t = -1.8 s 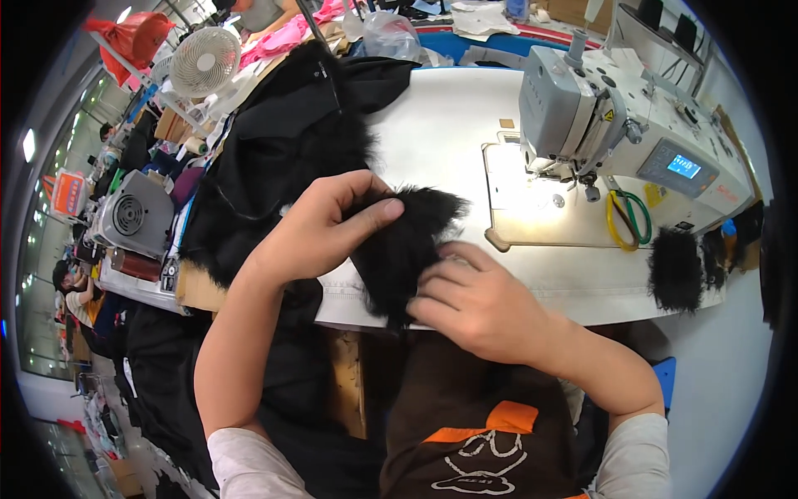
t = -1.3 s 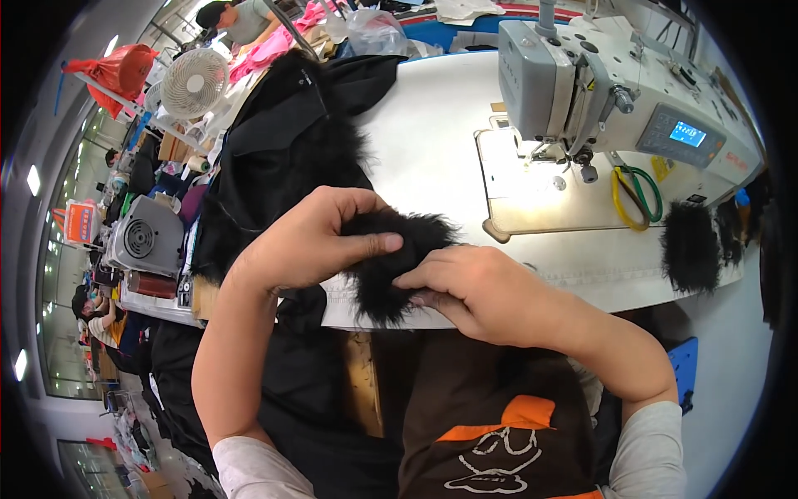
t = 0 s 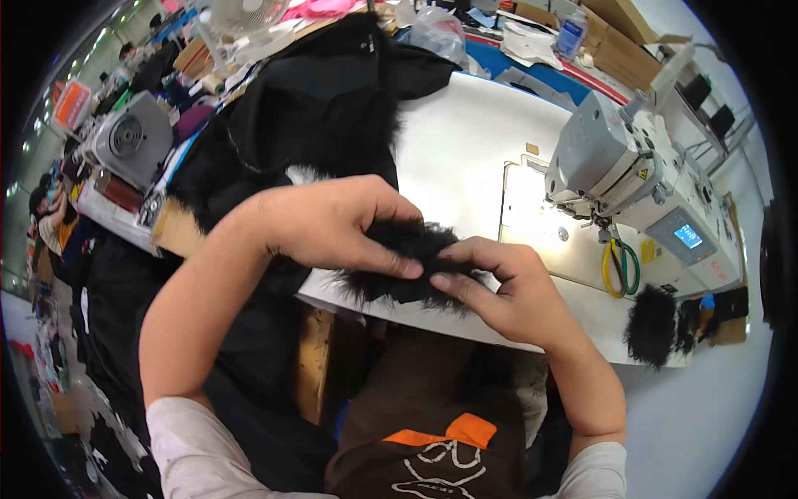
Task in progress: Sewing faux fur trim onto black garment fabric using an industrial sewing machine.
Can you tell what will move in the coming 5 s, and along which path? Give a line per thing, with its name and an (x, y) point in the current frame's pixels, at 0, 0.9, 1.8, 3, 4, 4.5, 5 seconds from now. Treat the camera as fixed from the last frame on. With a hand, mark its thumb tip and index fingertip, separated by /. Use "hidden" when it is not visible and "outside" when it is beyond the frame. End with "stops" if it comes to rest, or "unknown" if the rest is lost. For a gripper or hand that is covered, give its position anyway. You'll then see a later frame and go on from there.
black sleeve with faux fur trim: (411, 259) (416, 314) (475, 244) (511, 251) (516, 239) stops
left hand: (417, 279)/(419, 261) (390, 342)/(413, 322) (439, 284)/(474, 270) (490, 238)/(505, 228) (501, 255)/(519, 243) (500, 245)/(518, 235) (498, 242)/(515, 234)
right hand: (439, 281)/(439, 261) (444, 342)/(431, 323) (504, 292)/(495, 277) (541, 267)/(546, 248) (545, 276)/(533, 252) (557, 272)/(552, 261) (559, 277)/(560, 278)

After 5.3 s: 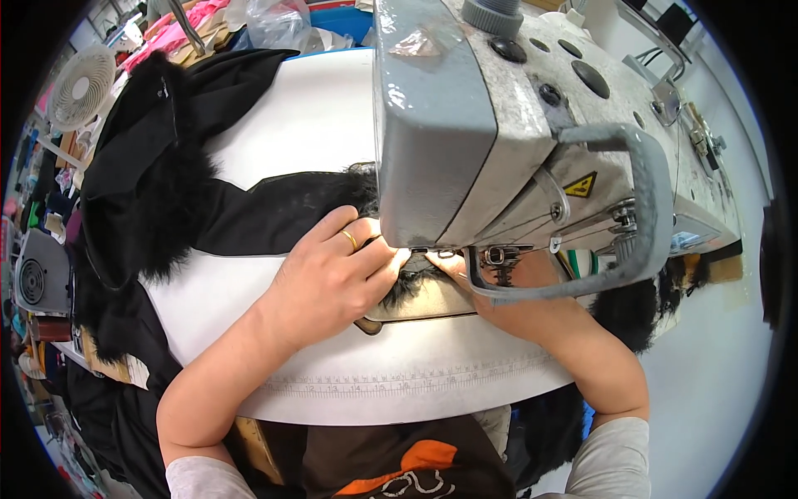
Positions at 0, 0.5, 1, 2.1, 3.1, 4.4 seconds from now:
black sleeve with faux fur trim: (409, 264) (403, 260) (399, 247) (403, 285) (402, 290) (422, 267)
left hand: (373, 283)/(393, 263) (376, 274)/(384, 260) (370, 252)/(375, 237) (356, 282)/(366, 264) (354, 289)/(370, 274) (372, 275)/(373, 271)
right hand: (463, 278)/(459, 260) (471, 273)/(466, 258) (451, 280)/(450, 248) (449, 287)/(454, 282) (447, 290)/(449, 278) (476, 271)/(476, 263)

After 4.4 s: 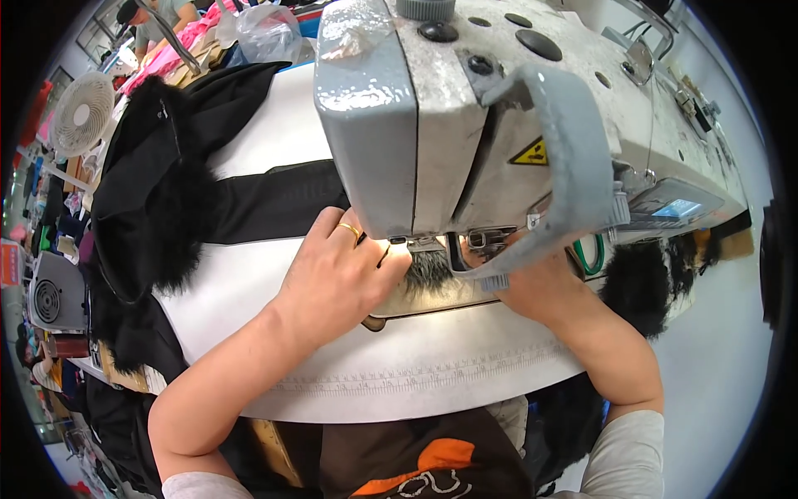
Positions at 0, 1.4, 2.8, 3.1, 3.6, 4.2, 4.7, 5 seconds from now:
black sleeve with faux fur trim: (424, 262) (404, 280) (420, 268) (419, 277) (417, 285) (393, 290) (397, 290) (394, 271)
left hand: (375, 273)/(375, 269) (349, 274)/(374, 257) (365, 269)/(370, 271) (368, 267)/(368, 270) (373, 298)/(391, 277) (337, 281)/(368, 265) (346, 302)/(366, 276) (348, 262)/(359, 249)
right hand: (478, 262)/(477, 254) (456, 273)/(444, 256) (486, 257)/(482, 256) (477, 258)/(474, 249) (441, 287)/(440, 261) (441, 286)/(439, 273) (447, 288)/(441, 273) (452, 272)/(455, 261)

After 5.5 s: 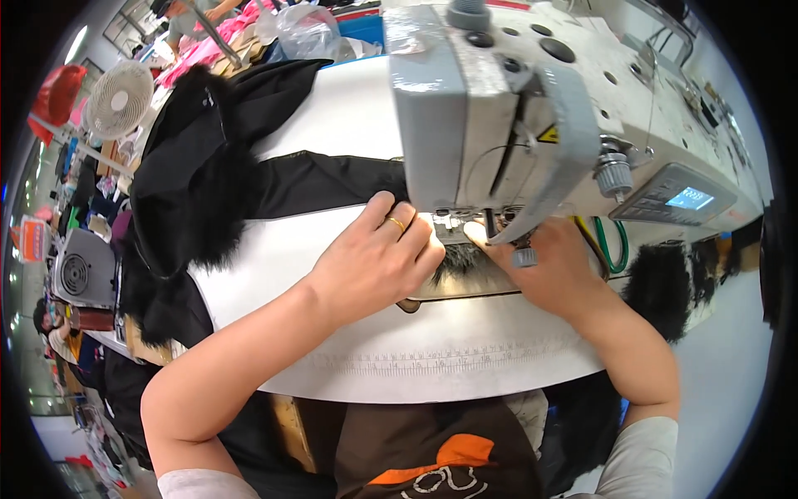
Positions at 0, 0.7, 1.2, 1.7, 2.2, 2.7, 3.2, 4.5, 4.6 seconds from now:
black sleeve with faux fur trim: (454, 249) (458, 223) (484, 220) (447, 205) (436, 197) (460, 218) (465, 227) (456, 224) (457, 225)
scissors with yellow and green handles: (601, 237) (601, 237) (601, 237) (601, 237) (587, 234) (586, 253) (559, 328) (601, 259) (601, 259)
left hand: (406, 256)/(412, 246) (442, 248)/(439, 231) (459, 259)/(472, 248) (476, 281)/(483, 275) (472, 268)/(467, 260) (454, 263)/(461, 253) (451, 264)/(464, 254) (440, 228)/(436, 224) (440, 226)/(435, 221)
right hand: (498, 258)/(497, 248) (468, 229)/(472, 224) (492, 260)/(489, 250) (534, 280)/(535, 280) (593, 243)/(596, 222) (599, 293)/(606, 238) (577, 364)/(581, 308) (483, 239)/(482, 229) (480, 239)/(480, 229)

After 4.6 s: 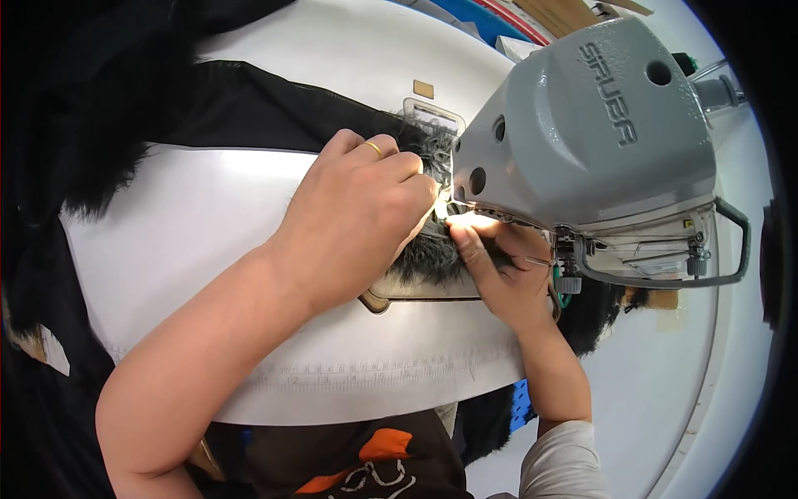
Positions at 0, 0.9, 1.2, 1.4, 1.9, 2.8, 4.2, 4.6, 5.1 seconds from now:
black sleeve with faux fur trim: (431, 215) (439, 202) (441, 204) (439, 198) (428, 215) (418, 248) (409, 258) (415, 261) (420, 243)
left hand: (411, 211)/(409, 203) (403, 214)/(407, 208) (406, 216)/(411, 210) (407, 214)/(409, 208) (399, 248)/(424, 226) (389, 246)/(405, 232) (358, 252)/(376, 237) (361, 242)/(373, 234) (364, 242)/(373, 234)
right hand: (454, 236)/(454, 224) (454, 231)/(457, 212) (458, 228)/(460, 209) (451, 221)/(457, 207) (474, 253)/(479, 240) (447, 255)/(439, 230) (442, 278)/(444, 270) (452, 263)/(454, 255) (442, 264)/(446, 249)

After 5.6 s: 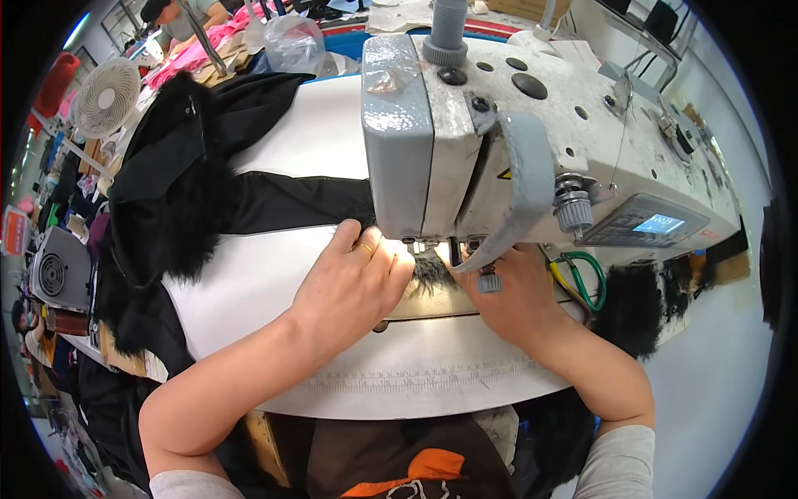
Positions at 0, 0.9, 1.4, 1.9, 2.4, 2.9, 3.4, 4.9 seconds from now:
black sleeve with faux fur trim: (426, 264) (423, 245) (410, 264) (409, 265) (395, 245) (364, 238) stops
left hand: (376, 280)/(383, 267) (392, 270)/(397, 262) (402, 276)/(415, 260) (396, 269)/(405, 258) (419, 304)/(411, 295) (432, 302)/(447, 287) (438, 316)/(435, 310) (401, 363)/(385, 369)
right hand: (458, 273)/(462, 264) (473, 272)/(467, 253) (456, 275)/(449, 247) (479, 250)/(459, 244) (427, 332)/(420, 327) (415, 343)/(407, 337) (464, 312)/(457, 300) (428, 245)/(412, 270)

